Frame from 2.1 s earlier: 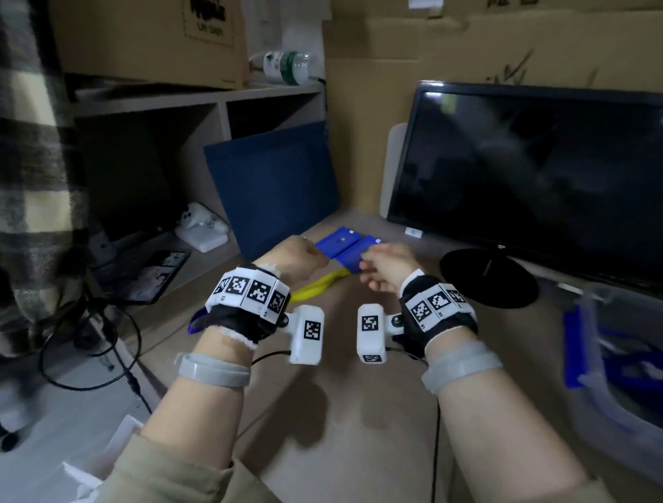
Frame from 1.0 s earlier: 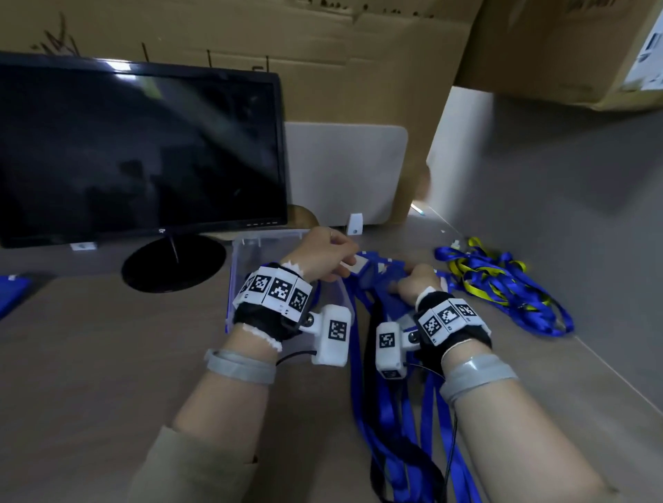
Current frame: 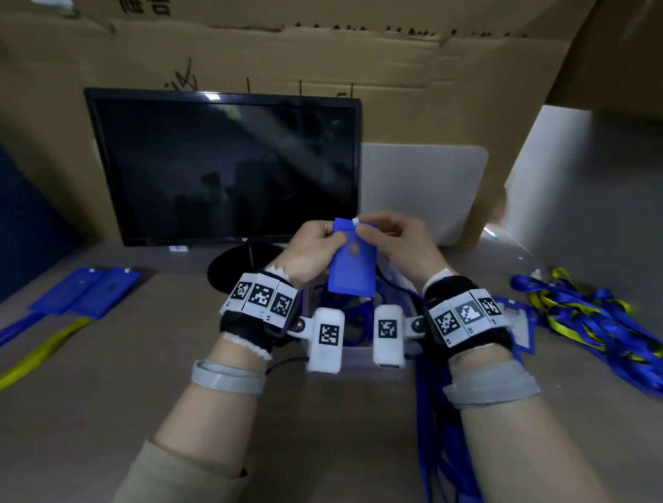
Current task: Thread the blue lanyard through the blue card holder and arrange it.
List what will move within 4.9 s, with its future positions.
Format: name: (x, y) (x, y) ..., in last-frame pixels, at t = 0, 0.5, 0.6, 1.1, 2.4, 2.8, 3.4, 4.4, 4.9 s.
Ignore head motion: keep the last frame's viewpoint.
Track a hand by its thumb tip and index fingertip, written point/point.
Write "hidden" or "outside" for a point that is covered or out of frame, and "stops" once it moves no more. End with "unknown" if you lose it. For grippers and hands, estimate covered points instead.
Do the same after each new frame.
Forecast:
blue card holder: (352, 258) (322, 265) (322, 267) (314, 256) (292, 260) (297, 260) (324, 268) (373, 265) (495, 291)
black lanyard: (399, 290) (351, 276) (352, 277) (352, 278) (356, 224) (364, 237) (364, 238) (354, 311) (354, 311)
left hand: (345, 237)/(358, 242) (325, 233)/(329, 259) (327, 238)/(327, 262) (314, 227)/(321, 241) (290, 231)/(294, 248) (297, 229)/(299, 248) (326, 234)/(334, 251) (374, 232)/(376, 257) (501, 255)/(496, 280)
right hand: (362, 229)/(362, 223) (335, 234)/(338, 233) (336, 235)/(338, 236) (344, 221)/(334, 242) (375, 195)/(363, 223) (375, 222)/(373, 223) (369, 199)/(364, 240) (439, 244)/(419, 226) (554, 315)/(546, 303)

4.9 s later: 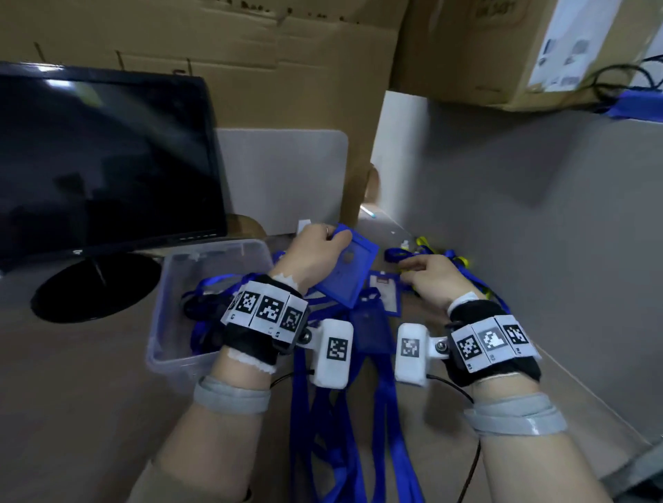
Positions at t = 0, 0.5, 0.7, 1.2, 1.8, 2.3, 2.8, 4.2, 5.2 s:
blue card holder: (347, 267) (386, 280) (389, 281) (386, 281) (380, 283) (383, 284) (365, 275) (232, 276) (231, 276)
blue lanyard with metal clip: hidden hidden (443, 294) (441, 259) (448, 313) (425, 333) (431, 274) (286, 263) (290, 266)
left hand: (347, 232)/(347, 256) (389, 248)/(387, 268) (389, 247)/(391, 268) (389, 246)/(392, 261) (381, 249)/(385, 245) (389, 254)/(390, 259) (367, 240)/(378, 229) (244, 236)/(252, 241) (243, 226)/(250, 239)
right hand: (402, 279)/(398, 269) (440, 310)/(441, 295) (424, 319)/(430, 310) (458, 234)/(455, 236) (442, 284)/(435, 277) (436, 331)/(439, 328) (424, 234)/(420, 260) (248, 227)/(249, 230) (251, 239)/(248, 226)

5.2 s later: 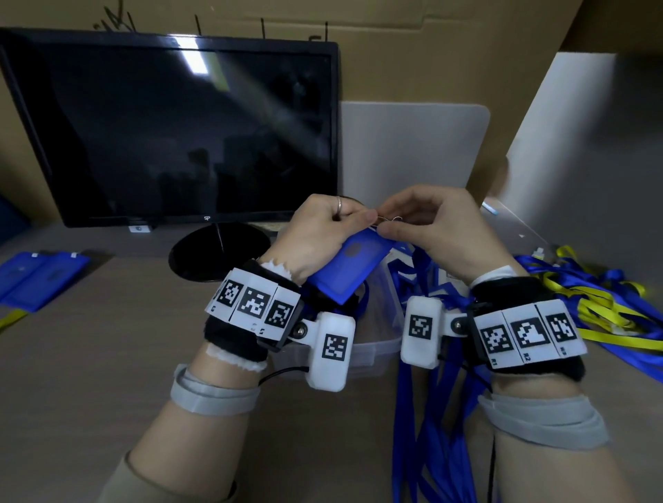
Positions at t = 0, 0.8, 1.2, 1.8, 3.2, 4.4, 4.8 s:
blue card holder: (349, 264) (348, 240) (348, 239) (347, 230) (253, 217) outside (34, 290)
blue lanyard with metal clip: (420, 264) (421, 260) (420, 264) (423, 261) (274, 286) outside outside
left hand: (372, 211)/(375, 227) (367, 220)/(371, 206) (369, 216)/(372, 207) (358, 203)/(355, 214) (266, 185)/(259, 216) outside outside
right hand: (379, 227)/(378, 212) (387, 212)/(379, 202) (385, 212)/(381, 204) (397, 197)/(394, 216) (294, 197)/(295, 219) outside (90, 280)/(106, 270)

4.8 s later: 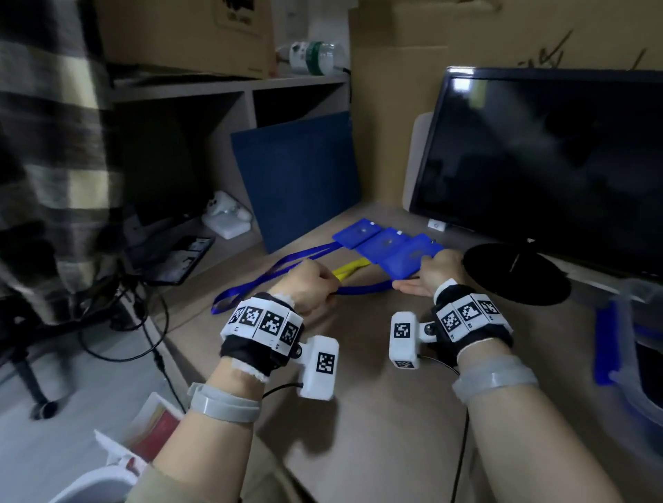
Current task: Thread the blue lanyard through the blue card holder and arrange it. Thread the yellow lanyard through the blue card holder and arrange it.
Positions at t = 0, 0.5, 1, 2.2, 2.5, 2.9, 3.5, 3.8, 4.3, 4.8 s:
blue card holder: (410, 256) (410, 256) (399, 255) (543, 295) stops
blue lanyard with metal clip: (363, 288) (373, 277) (358, 281) (423, 307) hidden hidden hidden hidden hidden hidden
left hand: (335, 283)/(338, 295) (349, 278)/(358, 277) (326, 288)/(340, 286) outside outside outside outside outside outside outside
right hand: (428, 260)/(431, 255) (427, 262)/(424, 268) (421, 263)/(415, 273) outside outside outside outside outside outside outside

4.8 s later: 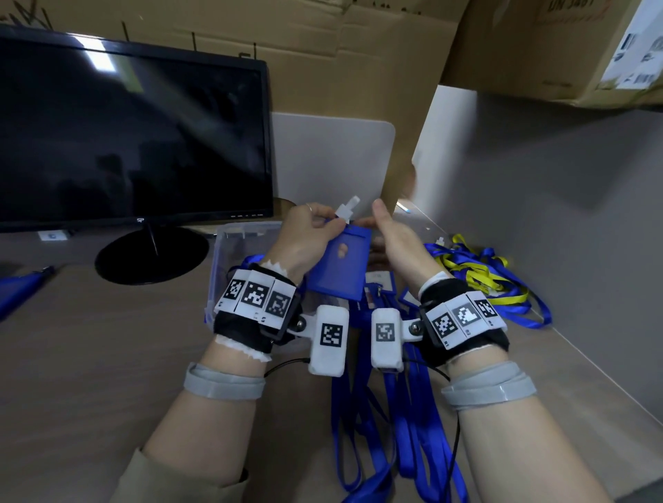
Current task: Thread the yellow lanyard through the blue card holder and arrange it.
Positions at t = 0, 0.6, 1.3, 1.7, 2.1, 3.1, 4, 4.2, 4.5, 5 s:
blue card holder: (341, 262) (307, 243) (264, 257) (337, 246) (415, 249) (431, 276) (411, 267) (408, 266) (407, 266) (402, 265)
blue lanyard with white clip: (396, 399) (350, 255) (298, 271) (269, 272) stops
yellow lanyard: hidden hidden hidden hidden (484, 266) (472, 248) (423, 286) (422, 286) (426, 291) (419, 290)
left hand: (341, 218)/(339, 218) (301, 198)/(299, 199) (258, 214)/(257, 214) (340, 200)/(336, 207) (422, 227)/(420, 236) (465, 247)/(451, 240) (415, 223)/(425, 228) (411, 225)/(422, 230) (411, 227)/(422, 233) (405, 227)/(417, 232)
right hand: (373, 202)/(351, 227) (344, 259)/(347, 259) (312, 253)/(296, 225) (354, 238)/(352, 248) (453, 269)/(446, 279) (483, 219)/(469, 206) (444, 306)/(442, 286) (444, 323)/(445, 311) (509, 267)/(508, 259) (470, 322)/(479, 295)

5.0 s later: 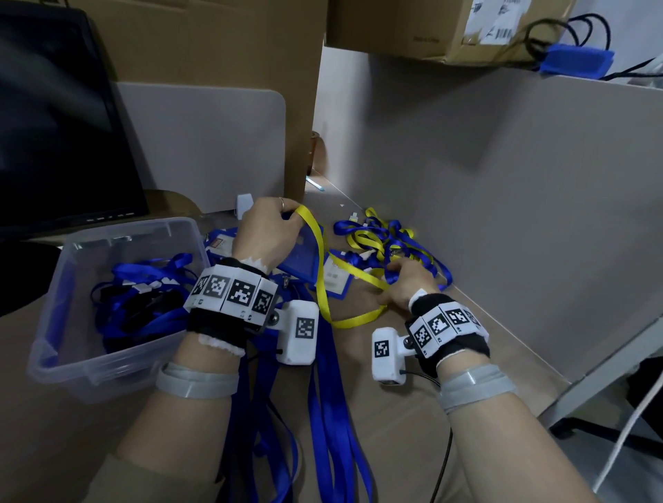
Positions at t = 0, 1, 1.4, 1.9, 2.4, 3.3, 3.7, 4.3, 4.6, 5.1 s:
blue card holder: (301, 252) (299, 259) (298, 259) (306, 261) (324, 274) (261, 254) (21, 272) outside outside outside
yellow lanyard: (326, 275) (352, 246) (353, 236) (367, 261) (370, 240) (301, 281) (147, 264) (79, 328) (68, 307) (47, 304)
left hand: (298, 209)/(312, 213) (293, 214)/(305, 218) (294, 218)/(306, 219) (315, 238)/(320, 214) (355, 244)/(345, 242) (279, 205)/(279, 218) (21, 191)/(37, 229) outside outside outside
right hand: (381, 297)/(389, 268) (416, 211)/(407, 222) (437, 189)/(396, 238) (399, 206)/(386, 223) (390, 207)/(390, 220) (285, 216)/(280, 197) (30, 212)/(18, 215) outside outside outside

